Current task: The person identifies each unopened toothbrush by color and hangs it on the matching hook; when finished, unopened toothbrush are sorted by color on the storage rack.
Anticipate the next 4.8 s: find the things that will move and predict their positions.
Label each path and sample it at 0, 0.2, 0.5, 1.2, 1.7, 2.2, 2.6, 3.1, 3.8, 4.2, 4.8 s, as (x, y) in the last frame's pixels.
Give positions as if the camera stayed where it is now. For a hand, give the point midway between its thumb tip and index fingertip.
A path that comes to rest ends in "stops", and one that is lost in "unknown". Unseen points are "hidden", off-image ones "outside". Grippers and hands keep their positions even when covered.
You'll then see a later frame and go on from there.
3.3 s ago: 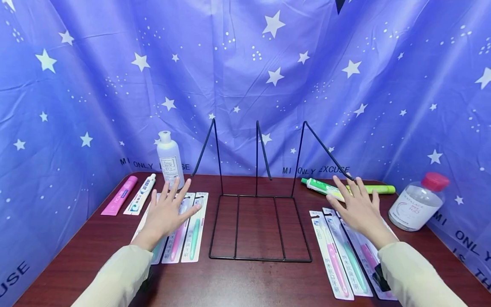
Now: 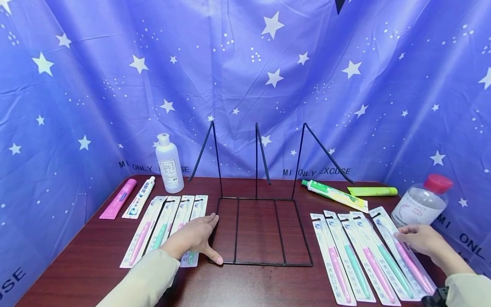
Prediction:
packaged pink toothbrush: hidden hidden (403, 229) (374, 211) (366, 221) (346, 221) (329, 203) (311, 177) (303, 164) (299, 159) (299, 159)

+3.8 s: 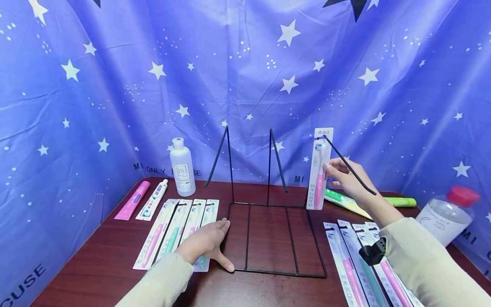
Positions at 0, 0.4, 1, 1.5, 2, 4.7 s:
right hand: (329, 166) (332, 163) (360, 170) (392, 201) (408, 241) (381, 225)

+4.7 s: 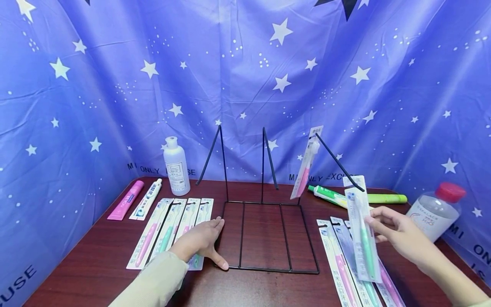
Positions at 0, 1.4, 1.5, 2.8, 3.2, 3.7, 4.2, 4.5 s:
packaged green toothbrush: (363, 231) (283, 230) (281, 231) (267, 186) (264, 174) (262, 168) (260, 165) (260, 165)
right hand: (371, 221) (299, 229) (297, 227) (278, 178) (273, 167) (271, 164) (279, 167) (309, 183)

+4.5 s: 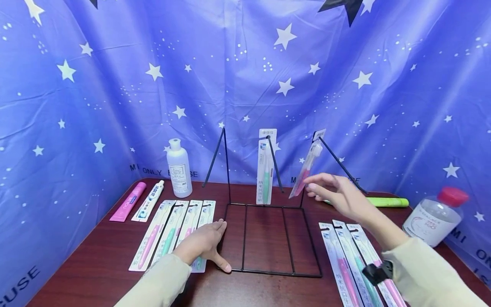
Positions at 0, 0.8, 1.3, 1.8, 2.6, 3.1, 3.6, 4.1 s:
packaged pink toothbrush: (376, 264) (376, 264) (376, 264) (378, 268) (389, 260) (392, 253) (383, 240) (376, 244)
right hand: (312, 185) (382, 233) (387, 252) (375, 252) (390, 245) (398, 236) (397, 229) (391, 238)

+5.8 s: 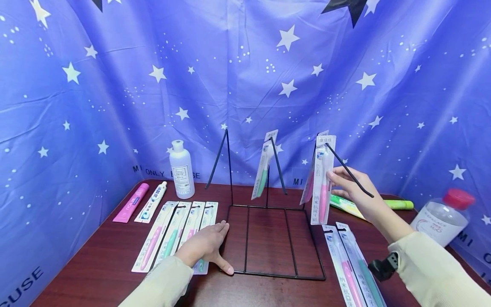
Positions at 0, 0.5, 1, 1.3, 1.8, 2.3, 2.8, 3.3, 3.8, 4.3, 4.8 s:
packaged pink toothbrush: (322, 182) (318, 174) stops
packaged green toothbrush: (362, 267) (362, 267) (362, 267) (362, 267) (362, 267) (362, 267) (365, 267) (367, 268) (371, 265) (378, 255) (356, 244)
right hand: (333, 175) (327, 170) (328, 171) (346, 183) (370, 226) (367, 250) (360, 253) (362, 252) (369, 248) (376, 234) (358, 223)

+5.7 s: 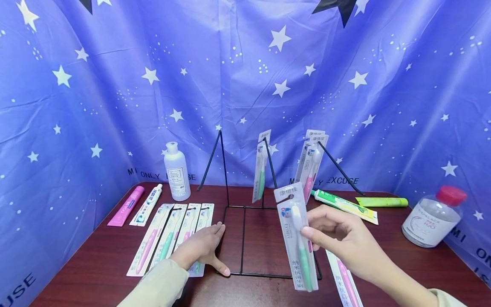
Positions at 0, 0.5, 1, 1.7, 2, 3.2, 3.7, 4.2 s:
packaged green toothbrush: (297, 239) (282, 230) (272, 201) (264, 179) (262, 176) (262, 171) stops
right hand: (310, 229) (291, 218) (281, 190) (273, 170) (271, 167) (284, 178) (337, 199) (354, 230)

